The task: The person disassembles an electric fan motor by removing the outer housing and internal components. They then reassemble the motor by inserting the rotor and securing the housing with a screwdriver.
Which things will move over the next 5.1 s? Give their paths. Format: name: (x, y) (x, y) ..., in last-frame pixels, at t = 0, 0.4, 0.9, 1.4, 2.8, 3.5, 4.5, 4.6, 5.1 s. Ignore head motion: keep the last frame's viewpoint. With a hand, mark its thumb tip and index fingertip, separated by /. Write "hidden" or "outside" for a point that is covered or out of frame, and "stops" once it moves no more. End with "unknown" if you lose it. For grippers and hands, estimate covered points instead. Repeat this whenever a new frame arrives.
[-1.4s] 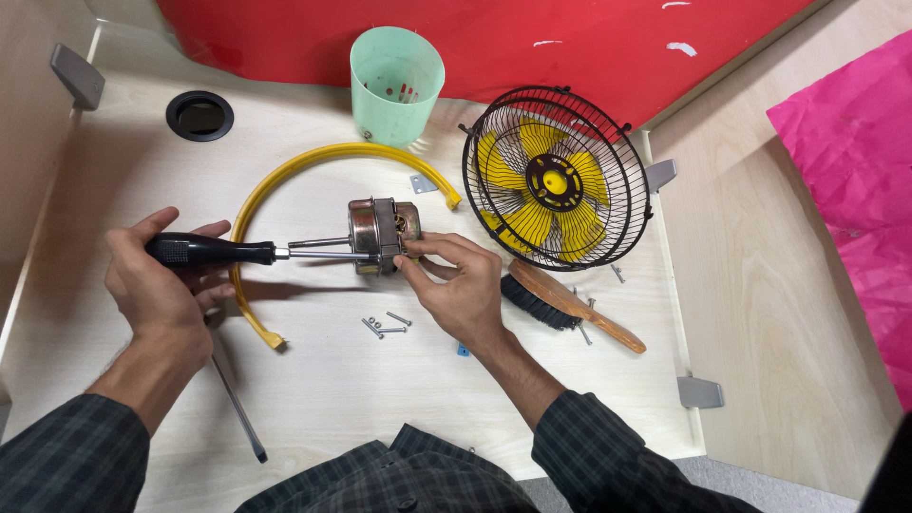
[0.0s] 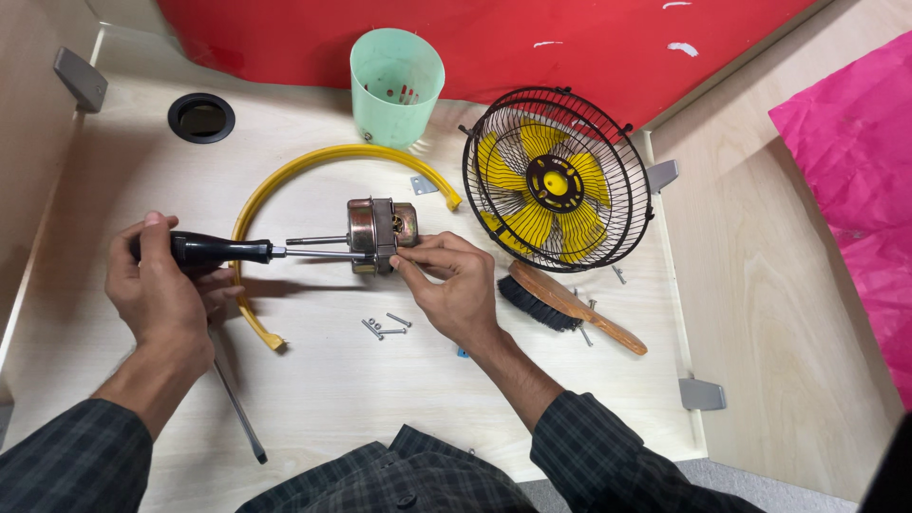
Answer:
left hand: (156, 222)/(174, 229) (162, 242)/(179, 236) (162, 232)/(171, 247) (133, 236)/(177, 221) (142, 232)/(188, 223) (144, 233)/(190, 224) (144, 225)/(185, 235) (145, 226)/(181, 238) (146, 220)/(162, 226)

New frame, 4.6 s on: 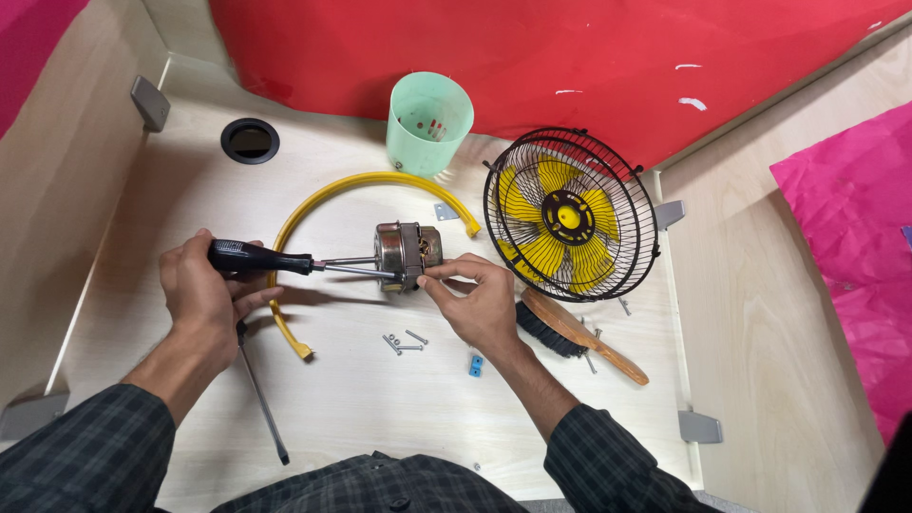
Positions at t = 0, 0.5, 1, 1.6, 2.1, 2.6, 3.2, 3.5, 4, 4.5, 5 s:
black-handled screwdriver: (298, 264) (300, 261) (300, 261) (306, 246) (315, 246) (337, 245) (365, 248) stops
metal fan motor: (408, 255) (410, 254) (409, 255) (415, 251) (421, 250) (440, 247) (460, 248) stops
left hand: (205, 239)/(232, 250) (205, 233)/(216, 238) (219, 238)/(247, 243) (250, 207)/(243, 215) (246, 215)/(251, 214) (273, 221)/(278, 215) (305, 225)/(305, 221) (306, 228)/(304, 231) (292, 225)/(320, 224) (301, 218)/(305, 229) (289, 234)/(310, 221)
right hand: (423, 281)/(425, 278) (424, 281)/(426, 278) (423, 282)/(425, 279) (426, 280)/(429, 273) (432, 278)/(434, 271) (453, 274)/(455, 265) (475, 274)/(479, 267) stops

